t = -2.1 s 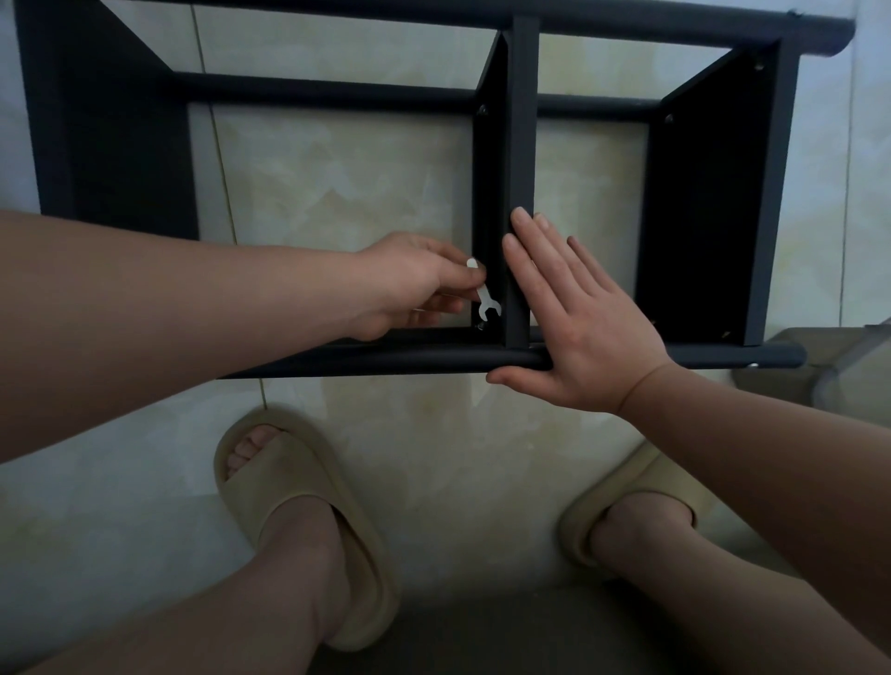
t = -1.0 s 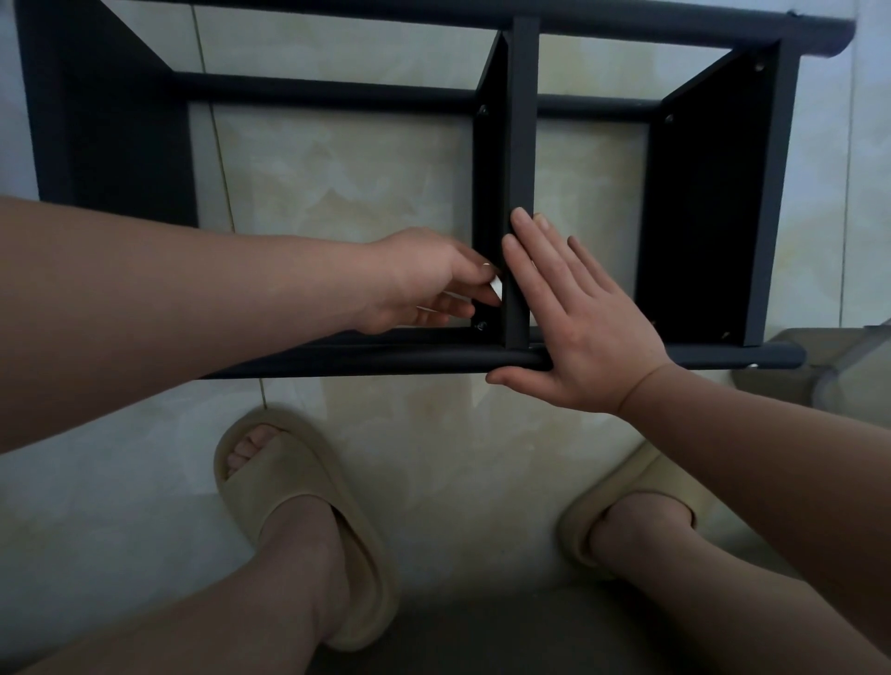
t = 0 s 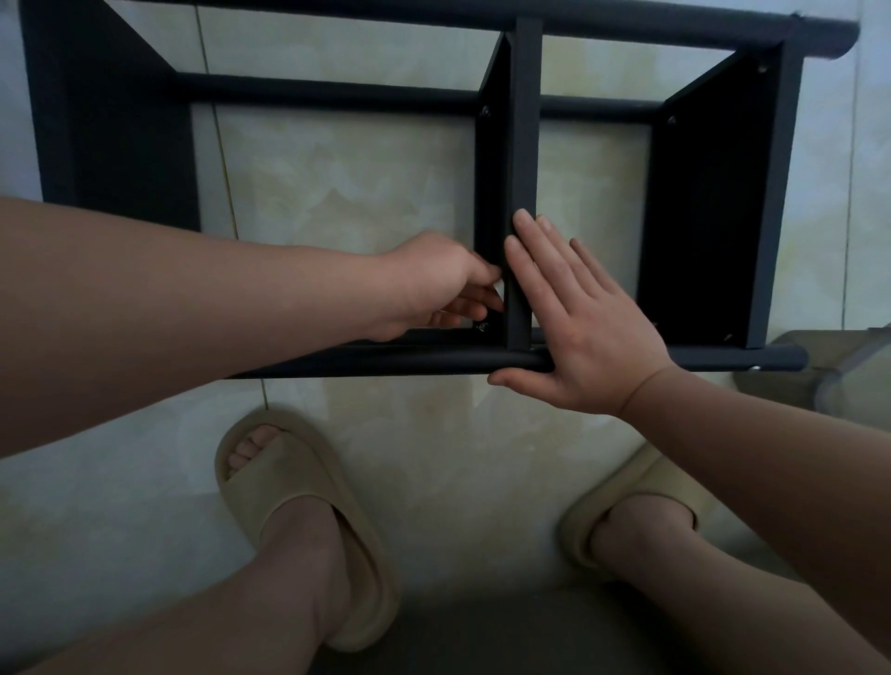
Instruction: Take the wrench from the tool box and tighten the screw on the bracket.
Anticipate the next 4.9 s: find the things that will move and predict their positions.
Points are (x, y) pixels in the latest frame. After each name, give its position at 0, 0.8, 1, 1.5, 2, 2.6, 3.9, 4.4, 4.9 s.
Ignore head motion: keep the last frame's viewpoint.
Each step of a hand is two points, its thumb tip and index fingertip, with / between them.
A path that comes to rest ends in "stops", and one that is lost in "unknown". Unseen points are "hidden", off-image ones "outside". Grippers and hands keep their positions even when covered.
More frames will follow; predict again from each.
small silver wrench: (500, 288) (494, 299) (493, 303) (488, 314) (488, 326) (490, 331) (498, 273) (498, 274) (497, 292)
left hand: (497, 269)/(503, 281) (484, 281)/(494, 292) (481, 286)/(492, 294) (465, 307)/(478, 316) (465, 335)/(474, 341) (475, 343)/(477, 342) (505, 262)/(503, 269) (505, 260)/(499, 265) (491, 278)/(496, 285)

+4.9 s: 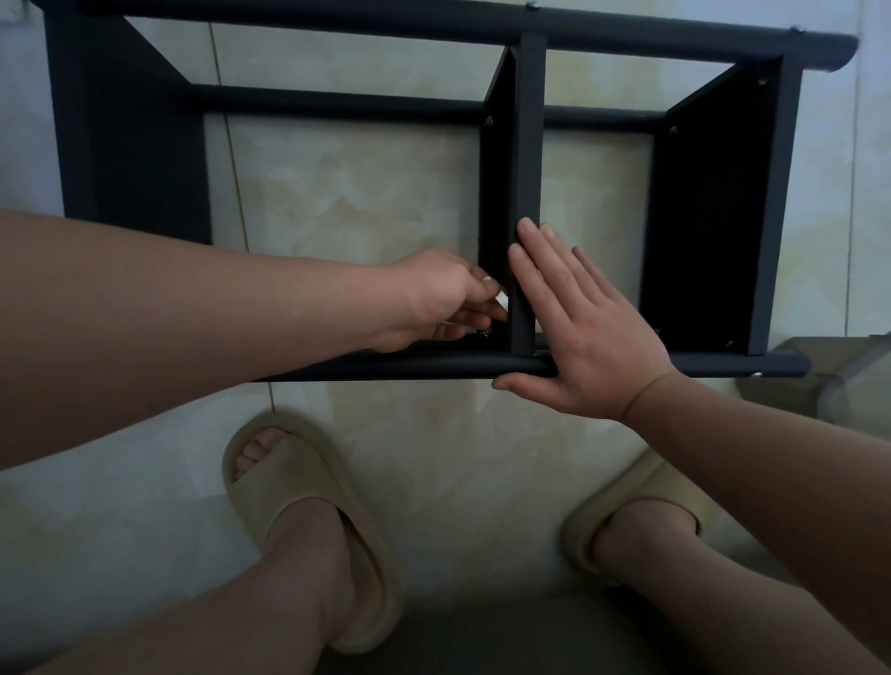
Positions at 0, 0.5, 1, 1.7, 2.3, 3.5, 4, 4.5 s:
small silver wrench: (501, 298) (497, 308) (494, 318) (462, 247) outside (511, 476) (522, 480) (516, 453)
black three-shelf rack: (454, 206) (454, 207) (453, 207) (443, 201) (458, 226) (508, 465) (515, 494) (508, 459)
left hand: (495, 284)/(500, 291) (486, 296)/(496, 305) (479, 314)/(492, 321) (433, 242)/(445, 255) outside (425, 470)/(462, 469) (462, 478)/(479, 470) (484, 449)/(507, 445)
right hand: (491, 368)/(521, 244) (491, 369)/(521, 243) (490, 369)/(520, 243) (501, 375)/(519, 228) (603, 45)/(605, 33) (702, 538)/(700, 484) (608, 613)/(716, 402) (591, 597)/(666, 368)

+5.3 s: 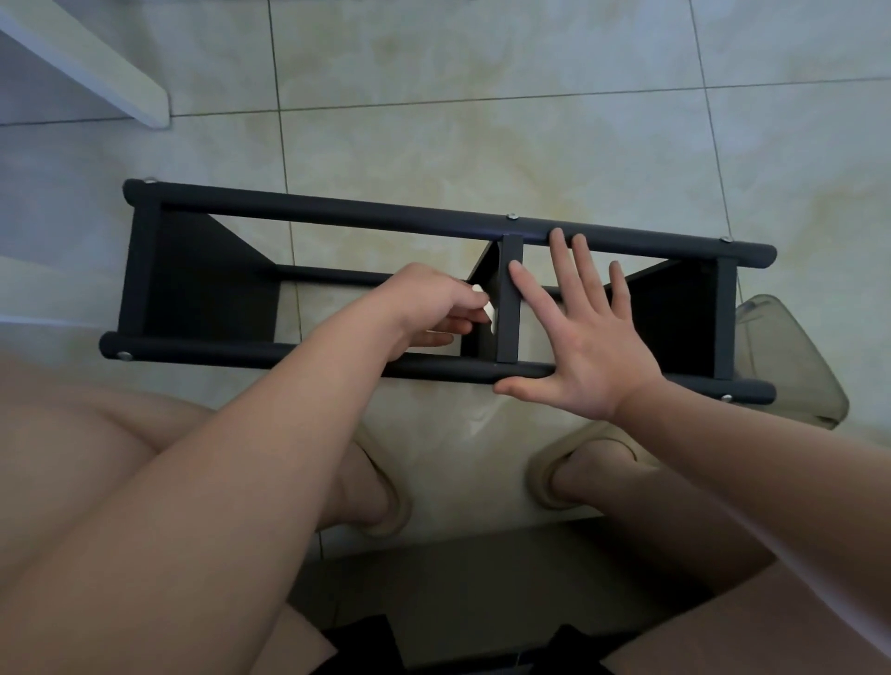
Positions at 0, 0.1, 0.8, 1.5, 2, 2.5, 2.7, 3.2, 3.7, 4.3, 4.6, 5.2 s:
small silver wrench: (486, 308) (487, 308) (490, 308) (490, 308) (488, 319) (485, 325) (483, 328) (480, 337) (481, 341) (487, 316) (484, 308) (489, 308)
left hand: (485, 298)/(484, 304) (486, 292)/(485, 299) (488, 290)/(489, 295) (488, 292)/(488, 296) (482, 305)/(487, 311) (468, 312)/(480, 319) (465, 319)/(476, 326) (457, 338)/(476, 348) (456, 345)/(469, 349) (494, 300)/(488, 301) (482, 294)/(482, 288) (483, 290)/(486, 295)

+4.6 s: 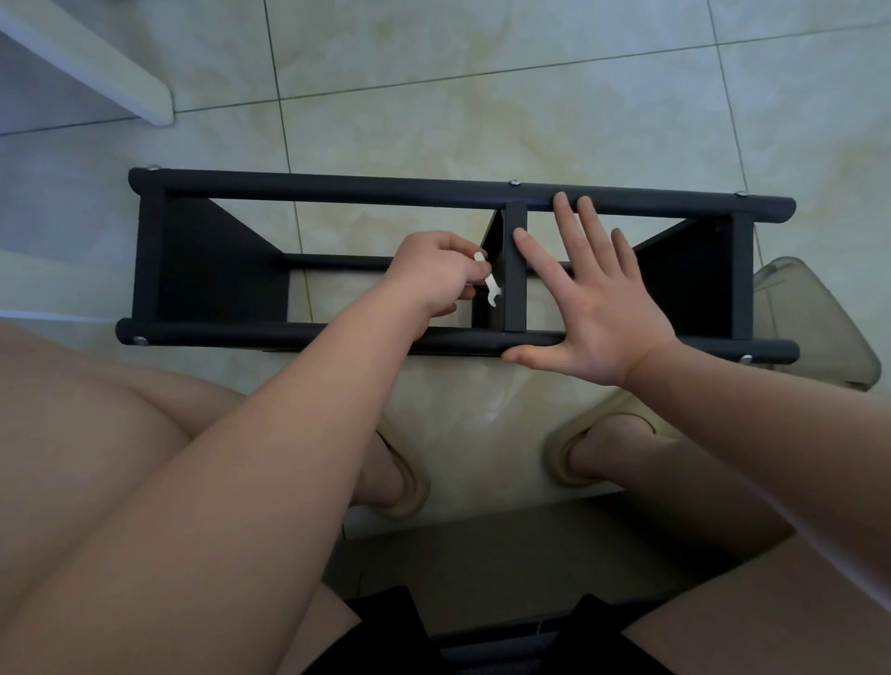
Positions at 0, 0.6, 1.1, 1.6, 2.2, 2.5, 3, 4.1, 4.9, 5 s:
small silver wrench: (490, 280) (495, 280) (494, 277) (493, 285) (490, 291) (488, 299) (486, 310) (489, 285) stops
left hand: (488, 265)/(487, 259) (489, 261)/(492, 266) (487, 261)/(490, 267) (487, 265)/(493, 278) (479, 271)/(484, 284) (474, 285)/(477, 299) (472, 306)/(478, 320) (487, 264)/(484, 270) stops

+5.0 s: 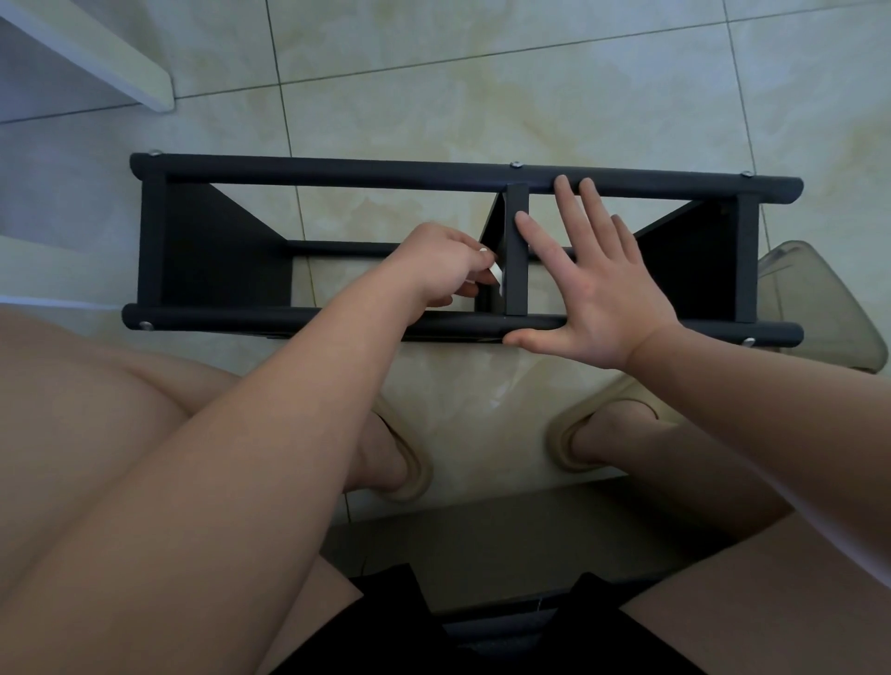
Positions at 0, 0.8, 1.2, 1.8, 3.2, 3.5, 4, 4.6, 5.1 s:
small silver wrench: (496, 270) (494, 276) (492, 281) (489, 292) (490, 260) (492, 256) (495, 258) (497, 269) (494, 274)
left hand: (493, 250)/(493, 255) (485, 264)/(496, 273) (476, 273)/(486, 279) (470, 292)/(484, 300) (488, 238)/(488, 242) (487, 238)/(489, 242) (491, 244)/(495, 249) (492, 254)/(494, 259) (484, 264)/(493, 270)

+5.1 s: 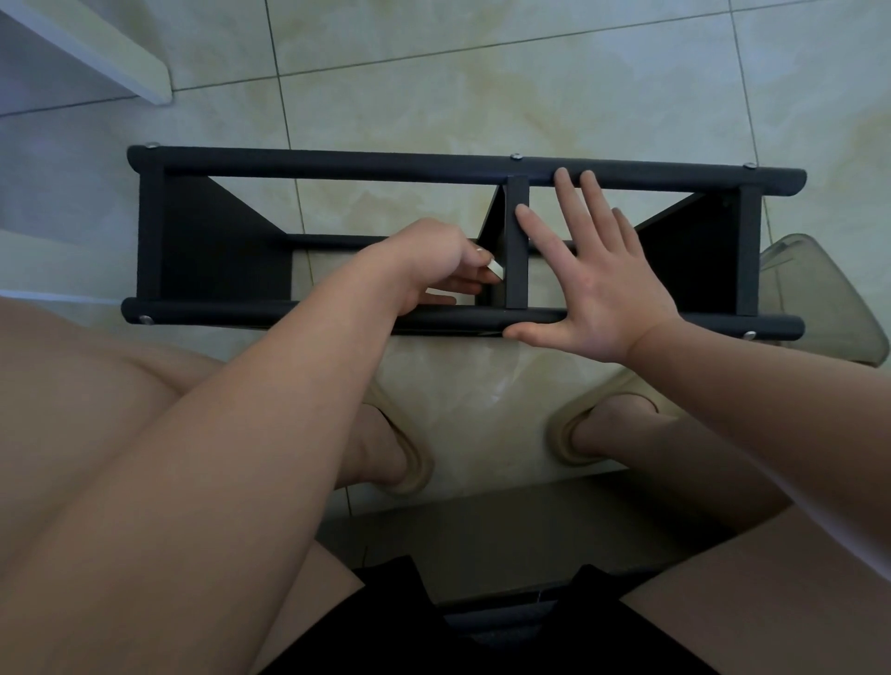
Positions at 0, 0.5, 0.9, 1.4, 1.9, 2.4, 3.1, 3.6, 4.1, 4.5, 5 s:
small silver wrench: (494, 267) (492, 274) (489, 279) (487, 291) (486, 275) (485, 253) (495, 255) (497, 260) (494, 267) (491, 272) (489, 281)
left hand: (485, 258)/(493, 263) (477, 261)/(484, 266) (468, 272)/(482, 277) (459, 296)/(478, 298) (470, 264)/(483, 271) (481, 227)/(481, 234) (488, 237)/(487, 243) (492, 244)/(494, 251) (486, 254)/(492, 263) (480, 259)/(485, 269) (473, 276)/(480, 286)

